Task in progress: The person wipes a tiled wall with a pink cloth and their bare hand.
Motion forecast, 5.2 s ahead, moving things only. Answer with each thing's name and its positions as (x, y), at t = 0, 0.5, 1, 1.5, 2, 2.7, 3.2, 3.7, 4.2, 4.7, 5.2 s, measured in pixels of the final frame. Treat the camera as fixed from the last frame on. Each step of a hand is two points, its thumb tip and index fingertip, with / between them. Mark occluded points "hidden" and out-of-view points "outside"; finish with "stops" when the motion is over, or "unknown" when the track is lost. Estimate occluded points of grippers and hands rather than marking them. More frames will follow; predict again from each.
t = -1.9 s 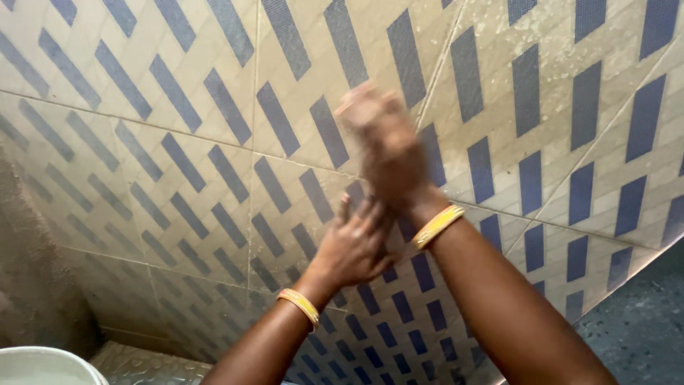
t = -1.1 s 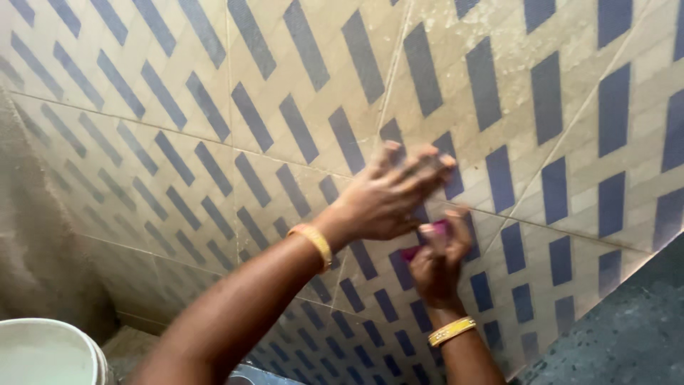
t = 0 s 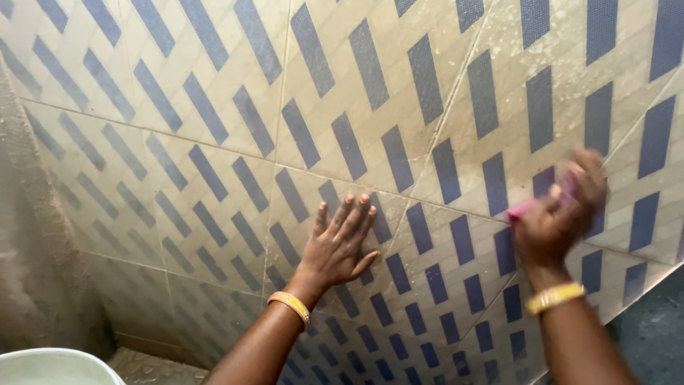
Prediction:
pink cloth: (543, 200) (440, 183) (460, 187) (481, 190) (427, 206) (336, 118) (411, 186) (288, 124) (355, 167) (329, 133) (311, 130)
left hand: (380, 253)/(371, 205) (389, 217)/(377, 151) (409, 258)/(426, 205) (411, 227)/(425, 162) (414, 201)/(459, 177) (304, 94)/(321, 47) (408, 202)/(404, 146) (296, 134)/(287, 123) (391, 210)/(372, 165) (385, 204)/(357, 141) (362, 186)/(334, 127)
right hand: (540, 196)/(553, 167) (454, 168)/(451, 151) (416, 205)/(404, 193) (499, 180)/(508, 163) (444, 185)/(459, 163) (429, 205)/(476, 171) (411, 193)/(415, 171) (451, 195)/(470, 173) (400, 200)/(438, 167) (410, 210)/(452, 169) (441, 207)/(495, 159)

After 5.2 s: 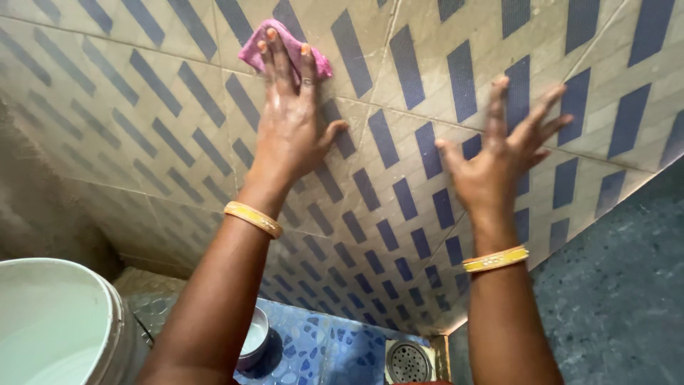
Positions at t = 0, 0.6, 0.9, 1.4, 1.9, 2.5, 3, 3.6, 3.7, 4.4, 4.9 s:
pink cloth: (282, 53) (264, 55) (353, 85) (263, 57) (256, 60) (302, 70) (254, 65) (263, 64) (301, 70) (268, 70) (270, 72)
left hand: (348, 120)/(304, 45) (336, 134)/(285, 41) (362, 148)/(377, 85) (321, 101)/(276, 46) (276, 97)/(270, 55) (331, 113)/(338, 71) (284, 103)/(272, 53) (271, 100)/(278, 47) (299, 123)/(321, 66) (279, 107)/(277, 53) (273, 108)/(292, 51)
right hand: (434, 141)/(493, 78) (457, 147)/(526, 84) (391, 170)/(407, 111) (457, 140)/(525, 88) (465, 136)/(546, 95) (403, 152)/(415, 116) (489, 136)/(546, 88) (533, 136)/(584, 94) (503, 135)/(547, 91) (489, 144)/(542, 97) (526, 144)/(567, 103)

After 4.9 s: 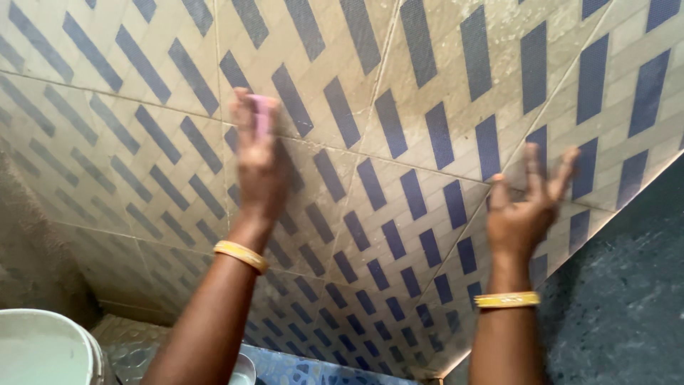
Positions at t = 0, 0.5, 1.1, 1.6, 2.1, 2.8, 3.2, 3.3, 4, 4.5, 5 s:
pink cloth: (261, 115) (342, 135) (366, 152) (298, 110) (257, 107) (212, 103) (351, 140) (291, 108) (245, 101) (343, 150) (367, 179)
left hand: (262, 146)/(281, 98) (334, 169)/(356, 136) (361, 181)/(377, 149) (303, 154)/(320, 109) (269, 145)/(280, 99) (238, 146)/(233, 88) (344, 176)/(363, 143) (294, 158)/(315, 113) (259, 149)/(258, 92) (337, 180)/(351, 148) (349, 197)/(369, 174)
right hand: (490, 178)/(520, 143) (406, 192)/(416, 151) (387, 192)/(386, 162) (448, 180)/(479, 139) (520, 180)/(562, 143) (508, 181)/(566, 145) (435, 191)/(451, 149) (488, 183)/(526, 143) (484, 181)/(544, 140) (418, 202)/(425, 162) (407, 205)/(409, 169)

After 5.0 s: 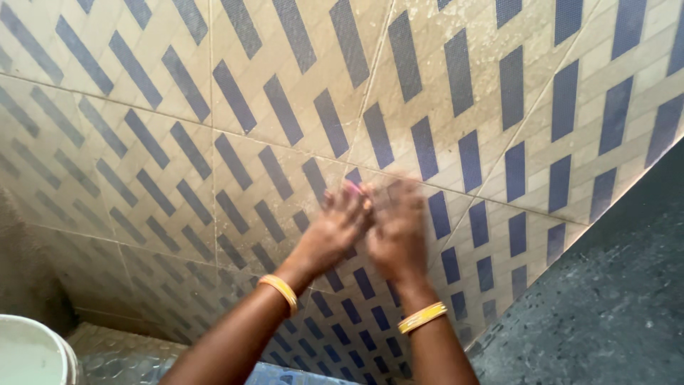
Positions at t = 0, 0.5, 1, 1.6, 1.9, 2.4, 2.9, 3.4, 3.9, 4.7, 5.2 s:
pink cloth: (352, 190) (231, 127) (267, 124) (285, 148) (319, 174) (233, 126) (256, 130) (354, 184) (297, 145) (363, 194) (313, 143)
left hand: (334, 208)/(354, 185) (246, 157)/(248, 120) (263, 159)/(277, 121) (280, 177)/(294, 146) (307, 196)/(326, 174) (244, 153)/(228, 110) (257, 162)/(267, 122) (337, 201)/(354, 177) (296, 182)/(307, 145) (350, 214)/(369, 194) (300, 172)/(317, 136)
right hand: (391, 216)/(392, 182) (454, 198)/(487, 165) (458, 197)/(494, 162) (439, 207)/(451, 188) (400, 225)/(410, 202) (456, 196)/(507, 174) (464, 201)/(509, 175) (373, 223)/(395, 185) (372, 219)/(391, 180) (373, 228)/(377, 200) (388, 219)/(390, 192)

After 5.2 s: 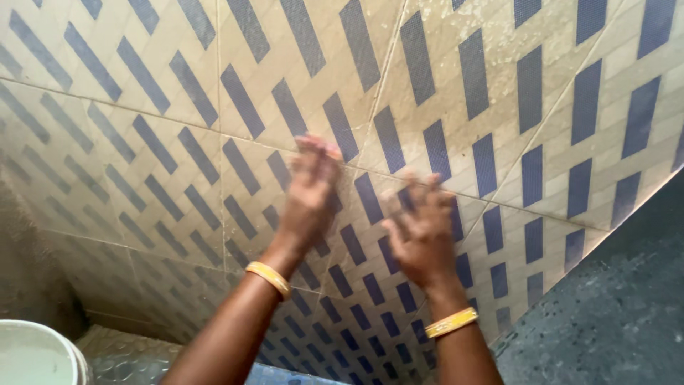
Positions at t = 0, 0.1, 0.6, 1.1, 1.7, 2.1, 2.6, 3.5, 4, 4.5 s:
pink cloth: (322, 147) (359, 166) (305, 143) (279, 153) (240, 139) (339, 155) (342, 137) (321, 158) (264, 143) (266, 141)
left hand: (309, 175)/(325, 140) (343, 191)/(365, 164) (305, 182)/(323, 148) (279, 171)/(297, 142) (266, 156)/(264, 124) (331, 189)/(349, 163) (331, 176)/(342, 141) (323, 197)/(337, 171) (278, 169)/(269, 129) (283, 177)/(281, 136)
right hand: (397, 222)/(399, 195) (398, 221)/(395, 197) (424, 222)/(440, 207) (486, 212)/(532, 193) (466, 214)/(503, 187) (447, 208)/(472, 173) (378, 171)/(384, 122) (450, 213)/(489, 180) (331, 190)/(338, 138) (495, 214)/(554, 201)

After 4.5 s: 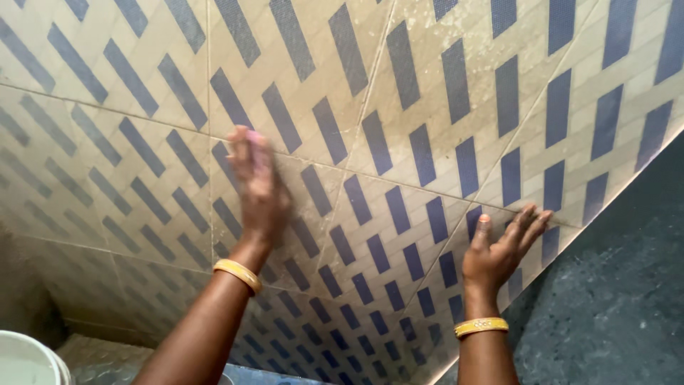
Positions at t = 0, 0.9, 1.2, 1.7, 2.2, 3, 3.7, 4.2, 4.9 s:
pink cloth: (255, 145) (229, 112) (266, 134) (318, 165) (220, 121) (345, 170) (485, 194) (454, 157) (468, 169)
left hand: (273, 181)/(271, 140) (238, 157)/(230, 106) (304, 192)/(323, 161) (314, 201)/(327, 171) (233, 152)/(221, 103) (324, 197)/(343, 162) (307, 186)/(258, 141) (314, 206)/(269, 123) (304, 208)/(278, 122)
right hand: (478, 212)/(531, 199) (351, 168)/(373, 123) (353, 209)/(353, 170) (380, 216)/(396, 183) (435, 167)/(468, 134) (381, 207)/(400, 176) (462, 192)/(487, 181) (439, 186)/(431, 154) (446, 192)/(453, 162)

